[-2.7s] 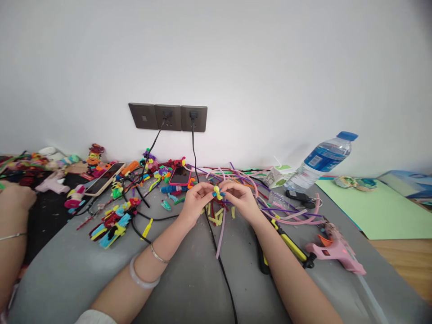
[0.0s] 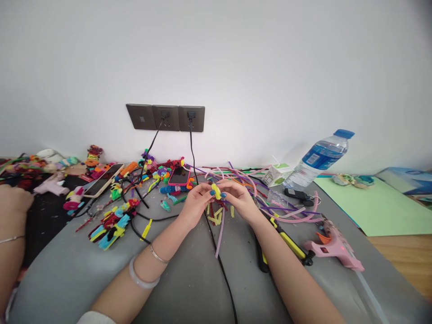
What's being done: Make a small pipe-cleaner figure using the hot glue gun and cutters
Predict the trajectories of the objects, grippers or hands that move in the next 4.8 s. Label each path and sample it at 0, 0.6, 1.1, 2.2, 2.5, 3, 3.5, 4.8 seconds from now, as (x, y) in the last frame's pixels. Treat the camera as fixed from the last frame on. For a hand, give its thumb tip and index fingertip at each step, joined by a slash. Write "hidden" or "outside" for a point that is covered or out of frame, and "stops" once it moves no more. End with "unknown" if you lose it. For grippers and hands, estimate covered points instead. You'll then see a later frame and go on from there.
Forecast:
small yellow and blue pipe-cleaner figure: (216, 193) (218, 195) (218, 197) (218, 196) (218, 196) (217, 196) (219, 196) (222, 201)
left hand: (216, 191)/(212, 191) (218, 194)/(215, 195) (218, 196)/(218, 194) (218, 193)/(213, 194) (218, 193)/(213, 194) (218, 194)/(213, 194) (219, 195)/(217, 192) (223, 205)/(224, 199)
right hand: (221, 194)/(217, 188) (224, 197)/(217, 190) (223, 200)/(218, 192) (220, 205)/(214, 185) (219, 207)/(213, 185) (218, 207)/(212, 187) (218, 205)/(213, 188) (322, 184)/(311, 184)

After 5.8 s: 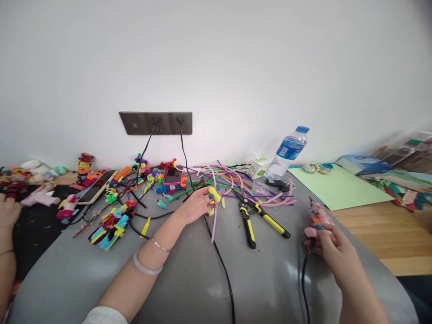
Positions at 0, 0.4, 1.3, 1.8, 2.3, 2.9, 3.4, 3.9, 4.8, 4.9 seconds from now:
pink hot glue gun: (319, 219) (349, 218) (283, 214) (260, 219) (255, 217) (257, 219) (262, 220) (258, 217) (260, 219) (260, 219)
right hand: (311, 228)/(315, 227) (327, 230)/(358, 236) (276, 228)/(261, 233) (253, 234)/(245, 239) (249, 231)/(249, 247) (250, 234)/(255, 255) (254, 235)/(258, 254) (251, 231)/(254, 250) (254, 235)/(262, 258) (254, 235)/(262, 258)

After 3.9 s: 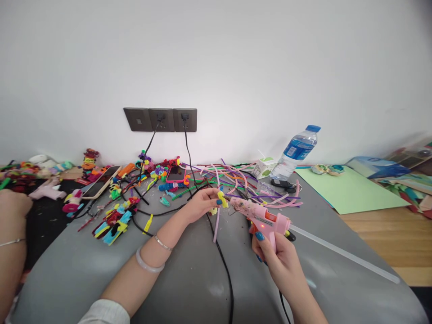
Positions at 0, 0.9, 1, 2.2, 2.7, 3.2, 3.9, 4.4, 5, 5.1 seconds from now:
small yellow and blue pipe-cleaner figure: (222, 200) (220, 196) (220, 196) (214, 188) (211, 185) (208, 182) (208, 182) (207, 181) (211, 183) (210, 183)
pink hot glue gun: (264, 219) (266, 221) (266, 222) (346, 230) (338, 232) (328, 228) stops
short yellow pipe-cleaner piece: hidden hidden hidden hidden hidden hidden hidden (213, 201) (223, 183) (224, 182)
left hand: (222, 201)/(221, 197) (220, 198)/(219, 195) (220, 198)/(220, 195) (215, 190)/(213, 187) (213, 187)/(210, 182) (210, 184)/(207, 180) (210, 183)/(208, 180) (209, 183)/(206, 179) (212, 184)/(210, 182) (212, 184)/(211, 182)
right hand: (255, 233)/(258, 252) (259, 237)/(266, 260) (259, 237)/(266, 260) (326, 228)/(319, 233) (330, 229)/(324, 230) (300, 235)/(299, 235) (218, 205)/(215, 207) (221, 199)/(218, 201) (226, 183)/(228, 183) (227, 182)/(230, 183)

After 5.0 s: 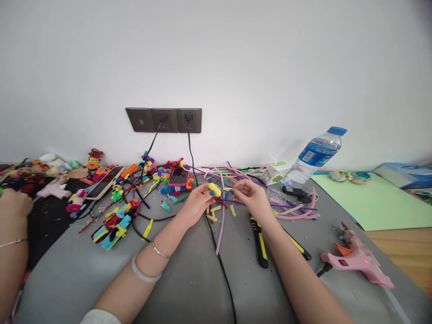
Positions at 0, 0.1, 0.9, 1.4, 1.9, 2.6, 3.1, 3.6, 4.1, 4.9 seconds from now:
small yellow and blue pipe-cleaner figure: (214, 190) (214, 190) (218, 193) (219, 193) (218, 193) (221, 196) stops
left hand: (215, 191)/(214, 188) (215, 191)/(214, 188) (218, 194)/(218, 191) (219, 195)/(218, 191) (219, 194)/(218, 190) (221, 196)/(220, 193) (221, 197)/(221, 194) stops
right hand: (231, 190)/(233, 189) (232, 189)/(235, 189) (234, 187)/(234, 190) (229, 191)/(228, 193) (228, 194)/(226, 195) (228, 196)/(222, 193) (228, 197)/(223, 191) (227, 197)/(222, 193) stops

